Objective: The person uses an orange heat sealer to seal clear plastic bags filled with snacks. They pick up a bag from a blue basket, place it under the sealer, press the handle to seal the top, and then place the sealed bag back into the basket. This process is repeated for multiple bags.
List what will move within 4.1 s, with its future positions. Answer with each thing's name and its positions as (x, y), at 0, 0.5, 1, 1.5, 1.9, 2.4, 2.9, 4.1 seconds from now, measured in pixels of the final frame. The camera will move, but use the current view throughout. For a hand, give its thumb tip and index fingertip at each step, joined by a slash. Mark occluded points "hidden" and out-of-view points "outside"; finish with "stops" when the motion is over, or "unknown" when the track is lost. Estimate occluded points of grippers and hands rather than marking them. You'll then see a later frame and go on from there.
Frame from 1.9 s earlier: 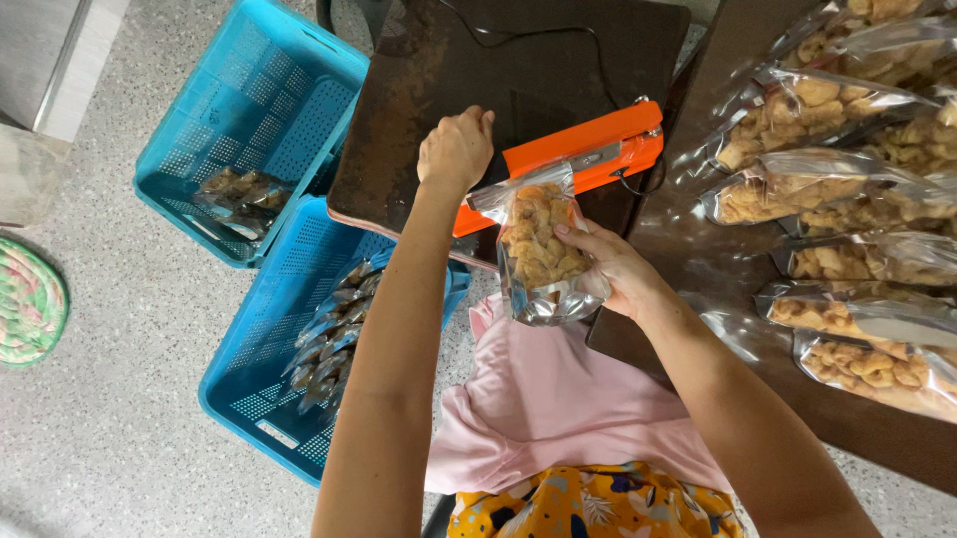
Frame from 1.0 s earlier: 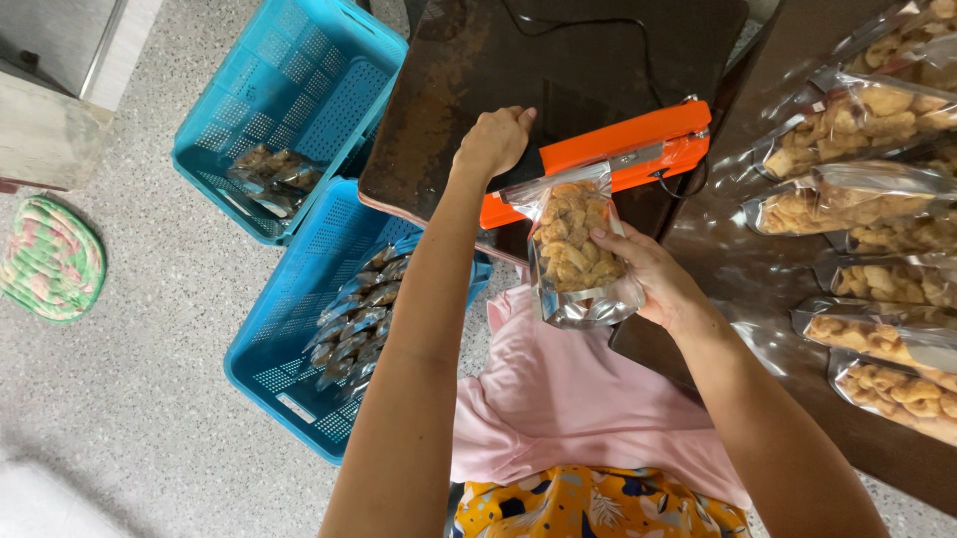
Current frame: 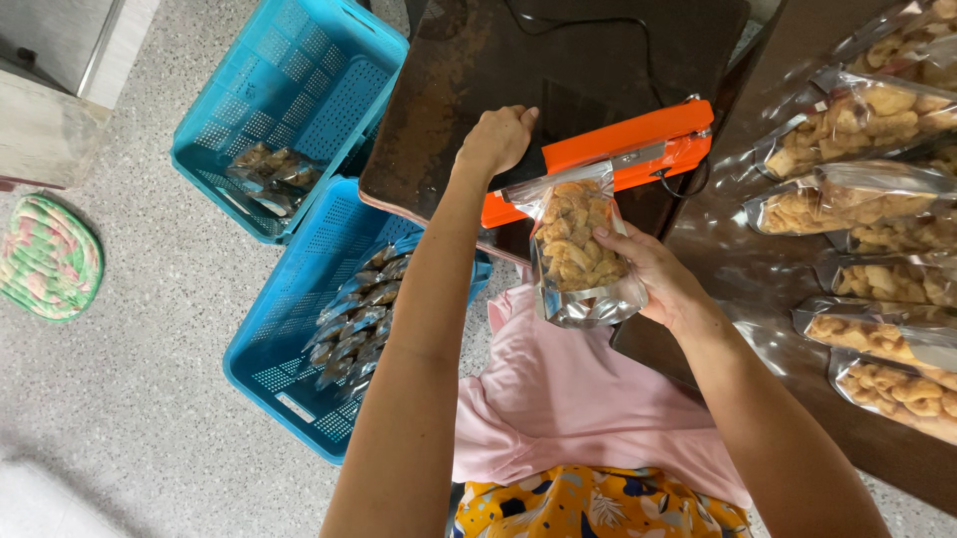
orange heat sealer: (603, 161) (598, 152) (575, 155) stops
clear bag of snacks: (579, 245) (578, 264) (499, 326) (312, 231) (379, 231) (388, 232) hidden hidden
clear bag of snacks: (900, 395) (900, 395) (900, 395) (900, 395) (900, 395) (900, 395) (900, 395) (700, 313)
left hand: (533, 107)/(525, 122) (543, 72)/(534, 74) (448, 275)/(459, 252) (278, 254)/(282, 222) (367, 228)/(363, 208) (383, 235)/(373, 211) (466, 256)/(471, 263) (789, 265)/(756, 275)
right hand: (601, 229)/(582, 214) (595, 262)/(581, 244) (519, 361)/(504, 297) (495, 285)/(485, 238) (487, 279)/(481, 233) (486, 283)/(479, 233) (532, 256)/(539, 251) (773, 412)/(782, 314)

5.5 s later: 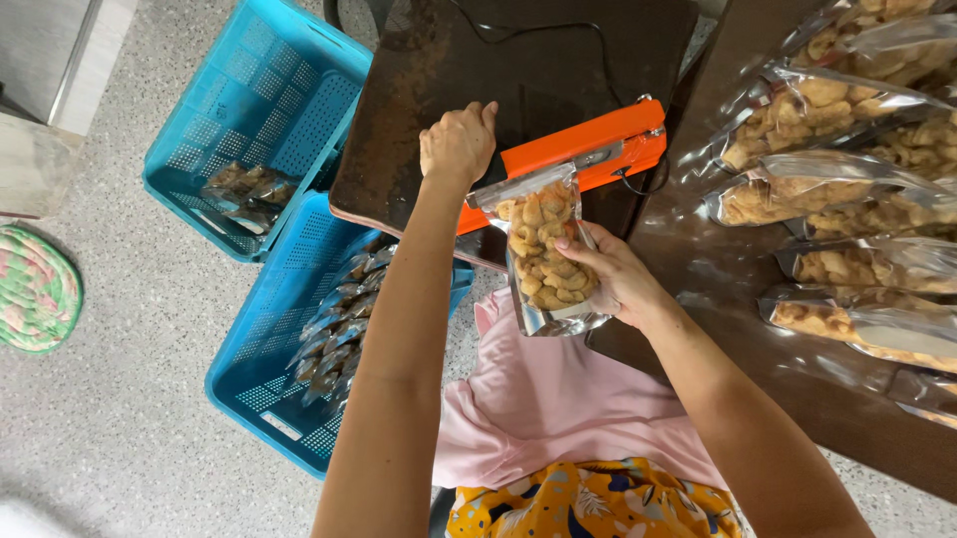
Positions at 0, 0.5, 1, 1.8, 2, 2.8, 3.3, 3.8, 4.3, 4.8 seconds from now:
orange heat sealer: (562, 163) (568, 167) (570, 167) (571, 167) (569, 167) (539, 164) stops
clear bag of snacks: (546, 251) (550, 256) (553, 256) (555, 256) (552, 256) (449, 346) (178, 366) (266, 352) (282, 352) (280, 371)
left hand: (493, 106)/(480, 124) (498, 113)/(493, 124) (500, 115)/(495, 127) (501, 116)/(497, 128) (503, 112)/(496, 122) (384, 310)/(394, 300) (145, 380)/(147, 365) (255, 357)/(254, 355) (284, 369)/(280, 347) (327, 318)/(317, 308)
right hand: (564, 242)/(554, 229) (566, 251)/(556, 231) (570, 252)/(559, 230) (572, 253)/(562, 232) (568, 253)/(560, 231) (467, 391)/(459, 305) (438, 295)/(435, 247) (457, 277)/(459, 225) (447, 280)/(450, 227) (467, 283)/(466, 234)

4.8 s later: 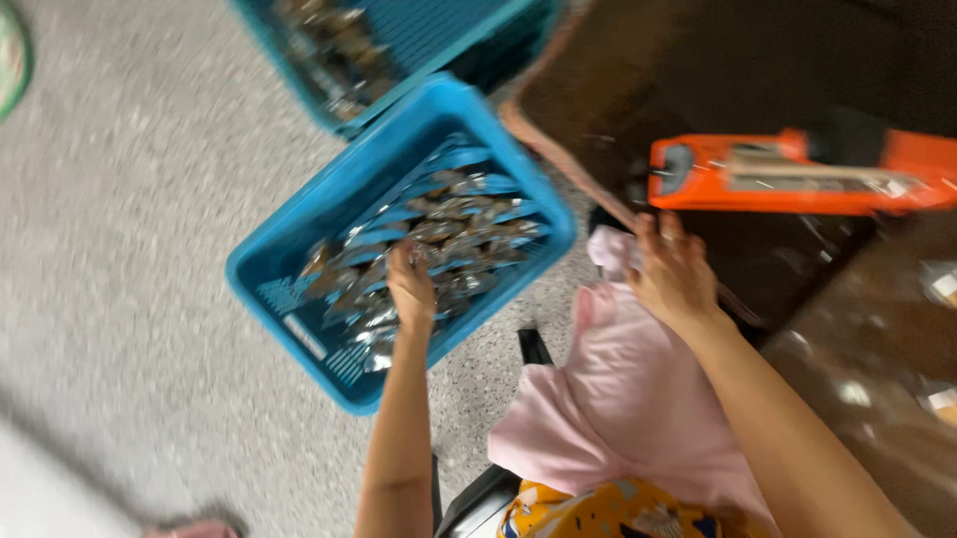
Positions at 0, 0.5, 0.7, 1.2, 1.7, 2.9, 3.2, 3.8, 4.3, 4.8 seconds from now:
orange heat sealer: (808, 172) (808, 172) (808, 172) (808, 172) (808, 172) (815, 187) (804, 188) (788, 183) (779, 182) (771, 181)
clear bag of snacks: outside outside outside (950, 437) (806, 366) (775, 288) (780, 295) (794, 297) (804, 302) (820, 308)
left hand: (420, 257)/(411, 243) outside outside outside outside (857, 95)/(792, 109) (849, 107)/(794, 115) (833, 106)/(783, 113) (828, 111)/(783, 114) (826, 109)/(782, 115)
right hand: (626, 273)/(646, 219) outside outside outside outside/(944, 378) (927, 298)/(866, 269) (914, 304)/(860, 272) stops

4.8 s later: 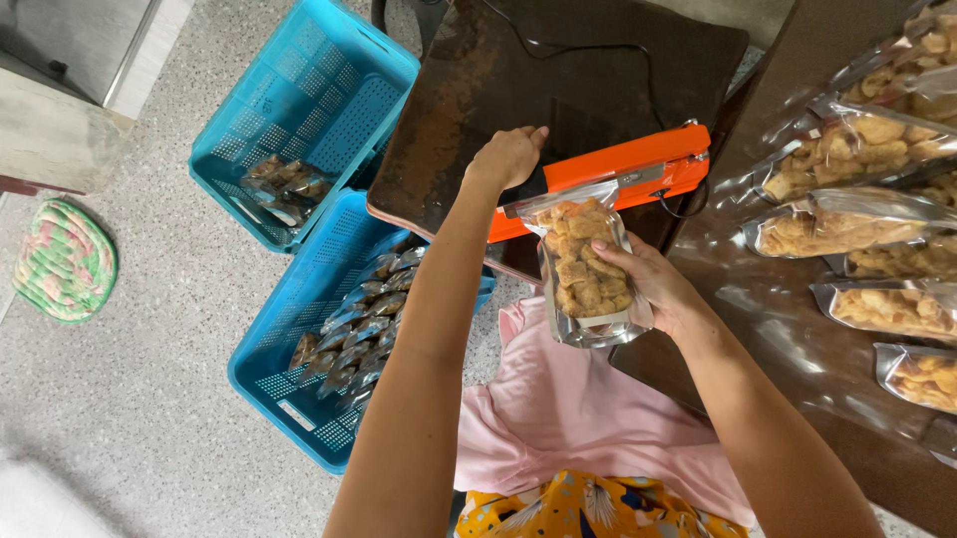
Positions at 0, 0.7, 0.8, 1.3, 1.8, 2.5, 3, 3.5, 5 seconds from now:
orange heat sealer: (604, 179) (574, 169) stops
clear bag of snacks: (586, 265) (580, 322) (570, 342) (311, 350) (263, 284) (302, 300) (289, 320) (269, 318) hidden
clear bag of snacks: (942, 439) (942, 439) (942, 439) hidden hidden hidden hidden hidden (844, 418)
left hand: (541, 128)/(537, 136) (559, 154)/(562, 125) (542, 234)/(544, 189) (298, 326)/(295, 317) (255, 296)/(254, 291) (293, 310)/(298, 310) (301, 309)/(298, 314) (312, 301)/(303, 295) outside
right hand: (598, 245)/(585, 232) (591, 335)/(592, 282) (585, 357)/(583, 294) (471, 339)/(466, 275) (476, 285)/(478, 230) (476, 280)/(480, 222) (471, 289)/(477, 233) (483, 294)/(479, 236) outside

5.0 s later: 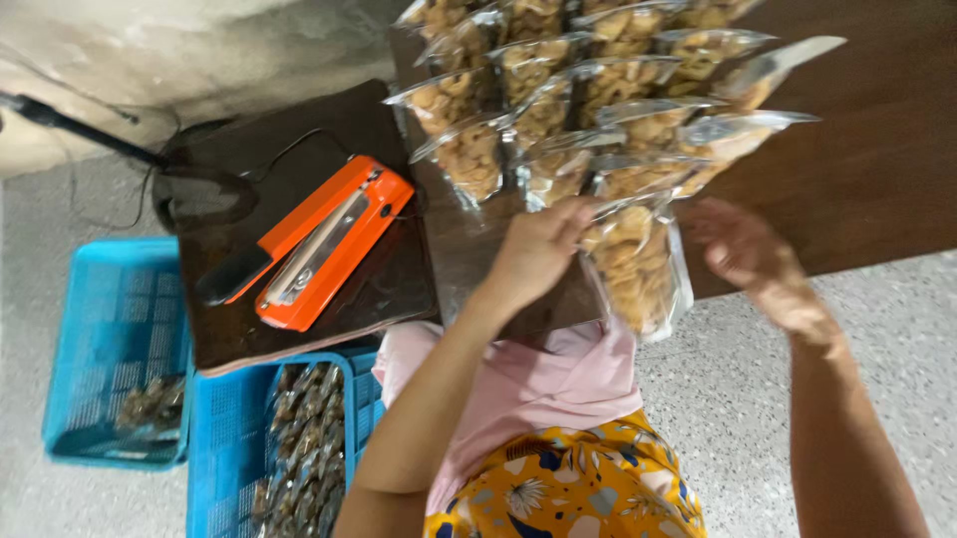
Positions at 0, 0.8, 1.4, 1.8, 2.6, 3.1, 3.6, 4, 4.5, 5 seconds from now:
orange heat sealer: (326, 242) (366, 222) (375, 223) (378, 222) (378, 220) (374, 220) (374, 221) (367, 219) (342, 230) (342, 230)
clear bag of snacks: (637, 266) (384, 305) (348, 291) (347, 291) (358, 293) (360, 294) (362, 294) (359, 291) (389, 325) (264, 430)
left hand: (586, 216)/(595, 205) (248, 201)/(240, 209) (265, 218)/(260, 228) (269, 219)/(270, 232) (273, 217)/(284, 227) (273, 217)/(284, 228) (284, 218)/(292, 224) (275, 214)/(282, 217) (284, 254)/(284, 232) (181, 447)/(184, 435)
right hand: (796, 305)/(738, 226) (391, 287)/(391, 294) (352, 271)/(347, 281) (351, 273)/(345, 285) (365, 278)/(363, 286) (367, 278)/(367, 286) (370, 277)/(370, 287) (368, 279)/(365, 281) (399, 327)/(399, 305) (317, 426)/(301, 380)

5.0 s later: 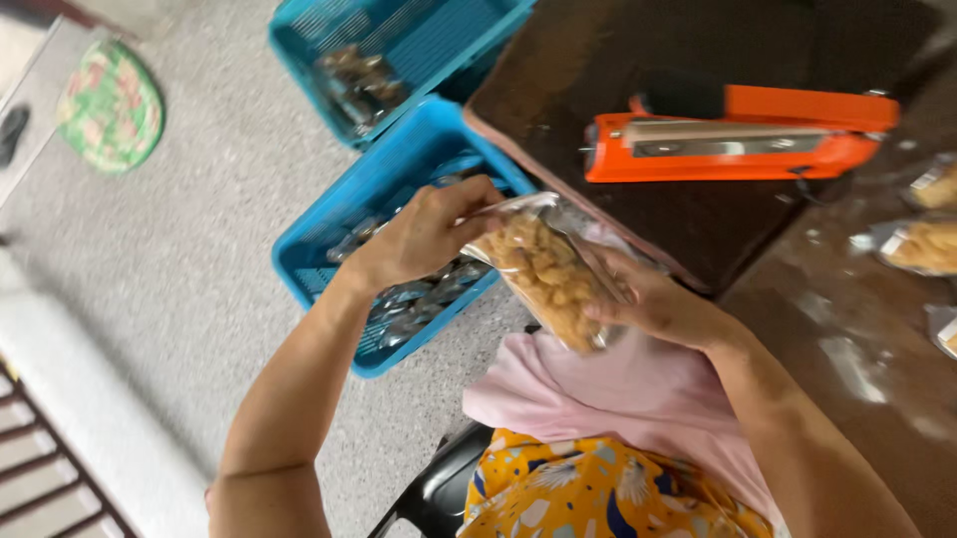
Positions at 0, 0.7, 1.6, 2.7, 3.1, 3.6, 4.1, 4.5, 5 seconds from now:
orange heat sealer: (740, 134) (740, 134) (740, 134) (740, 134) (740, 134) (740, 134) (733, 144) (731, 147) (729, 155)
clear bag of snacks: (547, 272) (366, 180) (377, 207) hidden hidden hidden hidden hidden hidden
clear bag of snacks: (945, 332) hidden hidden outside outside (827, 310) (760, 237) (754, 228) (752, 234)
left hand: (493, 225)/(495, 213) (349, 190)/(351, 183) (377, 212)/(360, 196) outside outside (827, 73)/(808, 70) (716, 41)/(683, 50) (702, 56)/(676, 65) (699, 69)/(680, 77)
right hand: (592, 315)/(581, 250) (570, 243)/(577, 188) (574, 250)/(577, 192) outside outside (826, 339)/(785, 289) (760, 249)/(732, 228) (752, 233)/(727, 214) (749, 243)/(727, 223)

